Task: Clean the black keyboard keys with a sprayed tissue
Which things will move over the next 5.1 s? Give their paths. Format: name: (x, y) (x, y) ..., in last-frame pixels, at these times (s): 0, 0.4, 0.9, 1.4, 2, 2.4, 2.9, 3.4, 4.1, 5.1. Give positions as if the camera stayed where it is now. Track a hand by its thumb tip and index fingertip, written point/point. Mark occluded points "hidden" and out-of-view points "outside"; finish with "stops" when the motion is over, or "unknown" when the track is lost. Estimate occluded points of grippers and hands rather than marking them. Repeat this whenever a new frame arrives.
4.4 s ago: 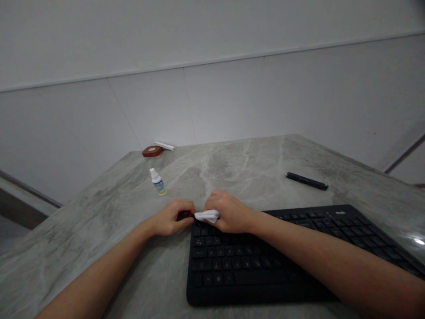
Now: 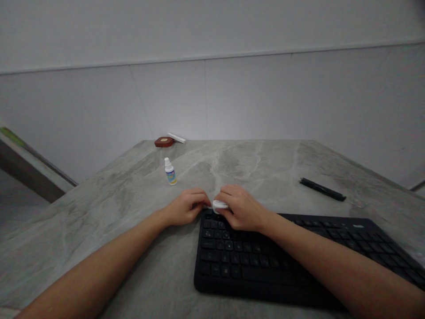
folded white tissue: (220, 206) (217, 209) (221, 202) (215, 208) (217, 210) (216, 212) (217, 209) (217, 217) (224, 209) (224, 213)
left hand: (202, 205)/(210, 210) (200, 206)/(209, 211) (208, 210)/(211, 213) (210, 210)/(208, 216) (209, 211)/(210, 216) (209, 211)/(209, 217) (209, 211)/(207, 217) (210, 211)/(211, 216) (206, 213)/(219, 218) (201, 216)/(220, 219)
right hand: (219, 209)/(219, 210) (218, 212)/(217, 212) (220, 206)/(218, 207) (217, 210)/(217, 214) (218, 212)/(217, 214) (216, 214)/(217, 217) (218, 212)/(219, 216) (221, 221)/(220, 224) (225, 212)/(226, 216) (225, 216)/(226, 218)

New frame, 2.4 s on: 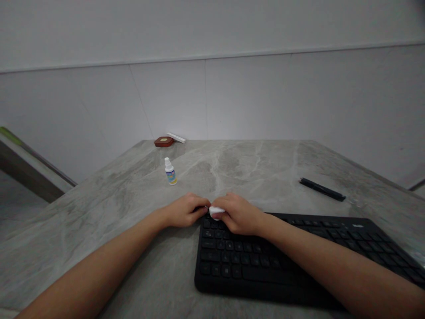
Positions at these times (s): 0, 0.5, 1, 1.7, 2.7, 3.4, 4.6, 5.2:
folded white tissue: (216, 212) (217, 209) (217, 217) (224, 209) (224, 213) (222, 218) (227, 203) (223, 209)
left hand: (209, 211)/(209, 217) (209, 211)/(207, 217) (210, 211)/(211, 216) (206, 213)/(219, 218) (201, 216)/(220, 219) (200, 216)/(219, 222) (201, 214)/(210, 228) (203, 214)/(213, 228)
right hand: (216, 214)/(216, 217) (218, 212)/(219, 216) (221, 221)/(220, 224) (225, 212)/(226, 216) (225, 216)/(226, 218) (225, 221)/(223, 223) (227, 208)/(228, 210) (224, 214)/(225, 215)

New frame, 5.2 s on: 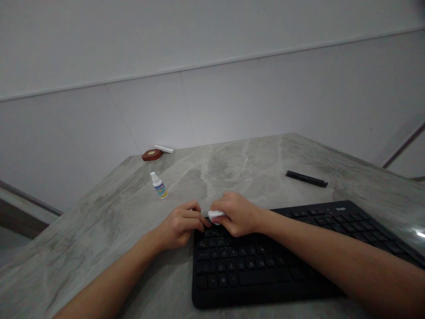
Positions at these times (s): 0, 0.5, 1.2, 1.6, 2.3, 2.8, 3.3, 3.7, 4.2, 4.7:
folded white tissue: (215, 215) (219, 199) (220, 200) (224, 207) (220, 211) (222, 215) (220, 214) (223, 206) stops
left hand: (194, 225)/(206, 238) (201, 227)/(221, 229) (197, 226)/(221, 223) (187, 211)/(206, 204) (209, 228)/(221, 225) (208, 233)/(220, 223) (208, 233)/(219, 222) (213, 242)/(228, 227) (206, 219)/(212, 208) (208, 225)/(220, 214)
right hand: (216, 220)/(217, 221) (217, 203)/(221, 206) (218, 204)/(221, 207) (221, 212)/(224, 214) (221, 216)/(223, 216) (220, 217)/(223, 220) (223, 217)/(222, 218) (220, 209)/(224, 213) (221, 213)/(222, 213) (220, 214)/(221, 214)

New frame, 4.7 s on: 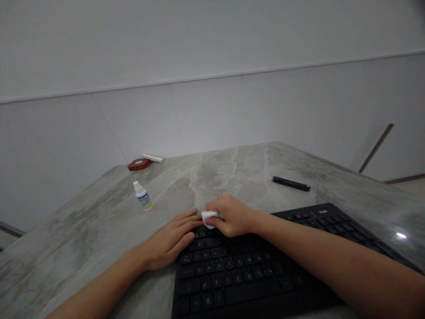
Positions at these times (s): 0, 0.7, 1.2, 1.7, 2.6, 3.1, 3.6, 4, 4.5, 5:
folded white tissue: (210, 217) (213, 215) (216, 224) (217, 220) (216, 225) (216, 224) (218, 222) (216, 224) (216, 221) (217, 219)
right hand: (207, 225)/(208, 224) (213, 222)/(217, 224) (216, 228)/(218, 229) (217, 226)/(220, 228) (215, 230)/(218, 232) (215, 228)/(218, 230) stops

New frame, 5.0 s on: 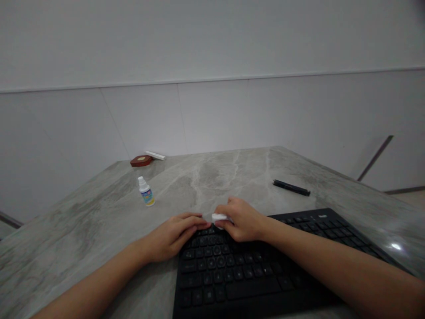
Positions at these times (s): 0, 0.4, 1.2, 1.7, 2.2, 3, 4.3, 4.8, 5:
folded white tissue: (219, 217) (219, 219) (218, 222) (217, 221) (211, 227) (212, 223) stops
left hand: (196, 229)/(211, 226) (196, 229)/(211, 226) (195, 234)/(214, 230) (192, 235)/(210, 232) (187, 230)/(204, 223) (186, 230)/(203, 222) (191, 233)/(207, 236) stops
right hand: (218, 224)/(221, 226) (218, 226)/(221, 227) (219, 228)/(220, 229) (218, 226)/(220, 227) (212, 231)/(210, 231) (213, 227)/(212, 228) (212, 227)/(215, 230) stops

